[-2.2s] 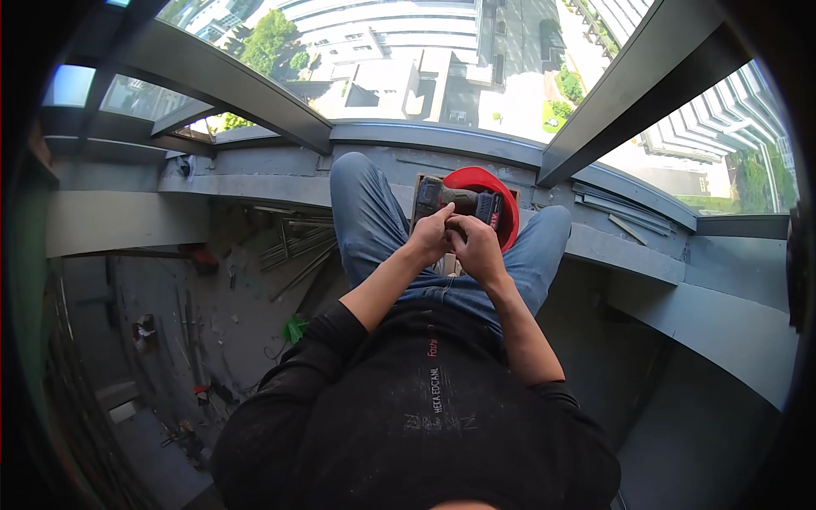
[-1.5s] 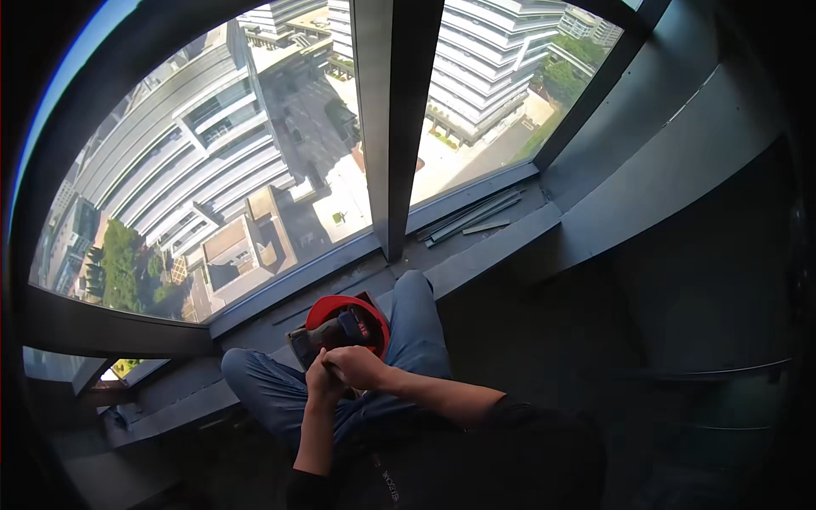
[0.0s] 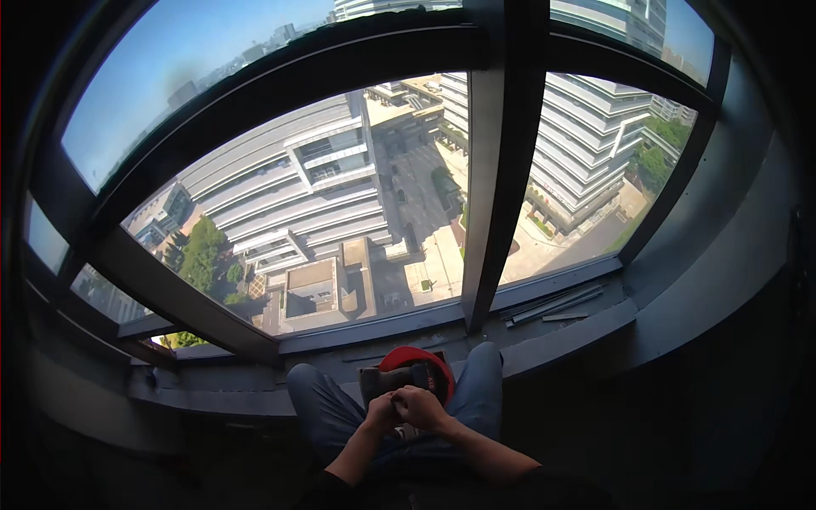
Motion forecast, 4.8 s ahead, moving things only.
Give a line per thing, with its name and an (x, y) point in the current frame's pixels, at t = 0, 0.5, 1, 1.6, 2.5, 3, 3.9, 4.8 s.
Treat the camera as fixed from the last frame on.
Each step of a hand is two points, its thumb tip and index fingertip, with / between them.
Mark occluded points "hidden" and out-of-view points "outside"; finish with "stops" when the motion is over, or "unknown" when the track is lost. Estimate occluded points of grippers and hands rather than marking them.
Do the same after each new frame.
left hand: (395, 400)/(402, 398) (393, 384)/(409, 384) (360, 363)/(366, 375) (393, 377)/(405, 377) (388, 383)/(397, 387) (392, 389)/(401, 383) (394, 384)/(404, 384) (397, 384)/(405, 387)
right hand: (399, 403)/(395, 399) (402, 403)/(397, 394) (410, 379)/(410, 374) (404, 395)/(408, 391) (404, 383)/(405, 377) stops

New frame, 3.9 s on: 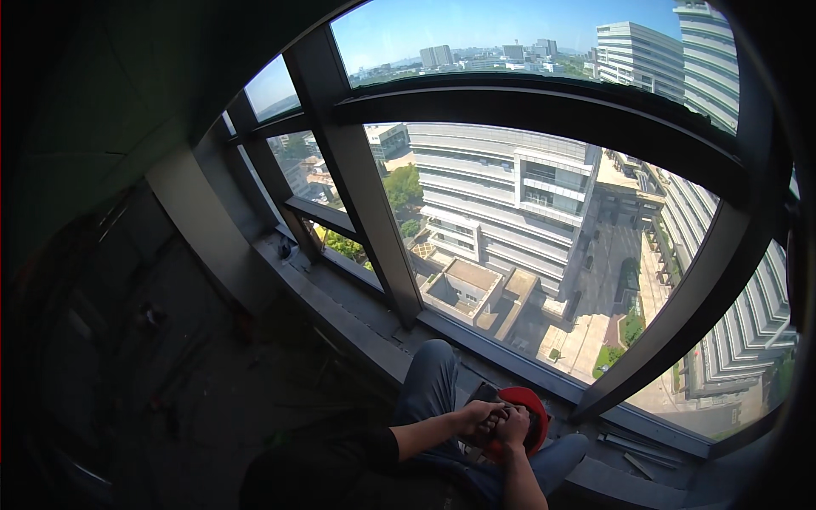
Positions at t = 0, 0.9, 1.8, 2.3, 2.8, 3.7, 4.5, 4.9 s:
left hand: (499, 410)/(506, 416) (501, 412)/(505, 419) (497, 411)/(504, 417) (496, 425)/(513, 419) (500, 419)/(509, 418) (505, 412)/(508, 418) (487, 409)/(494, 409) (478, 393)/(480, 398)

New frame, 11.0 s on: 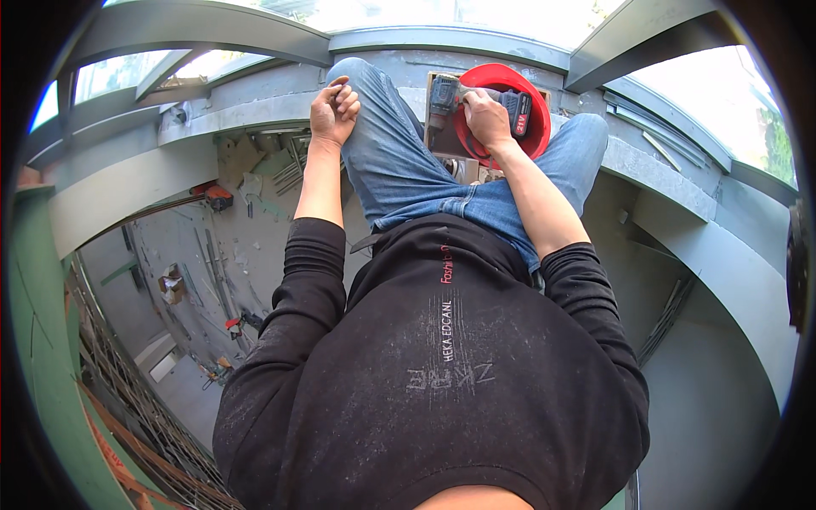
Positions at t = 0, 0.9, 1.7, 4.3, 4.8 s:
right hand: (466, 104)/(468, 100) (461, 117)/(464, 116) (491, 84)/(493, 80) (465, 102)/(466, 95) (465, 102)/(469, 99)

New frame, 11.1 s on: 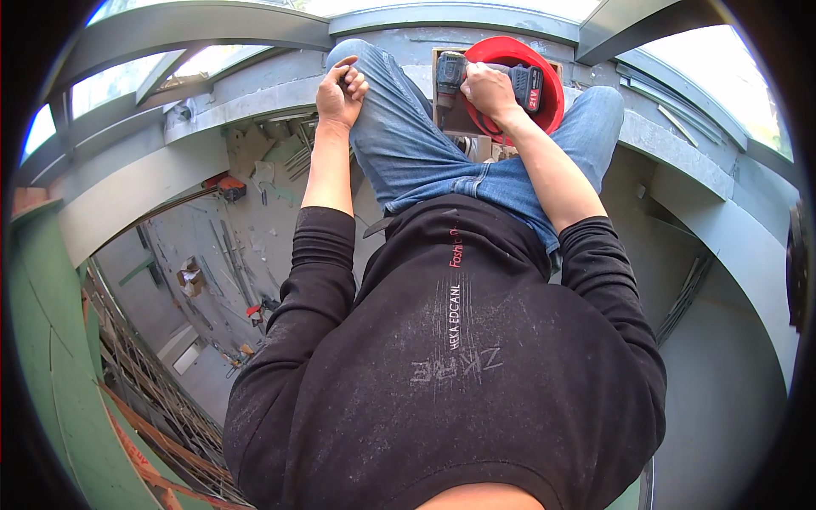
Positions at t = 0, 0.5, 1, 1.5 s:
right hand: (470, 79)/(475, 75) (469, 80)/(475, 75) (499, 53)/(506, 55) (494, 60)/(493, 59)

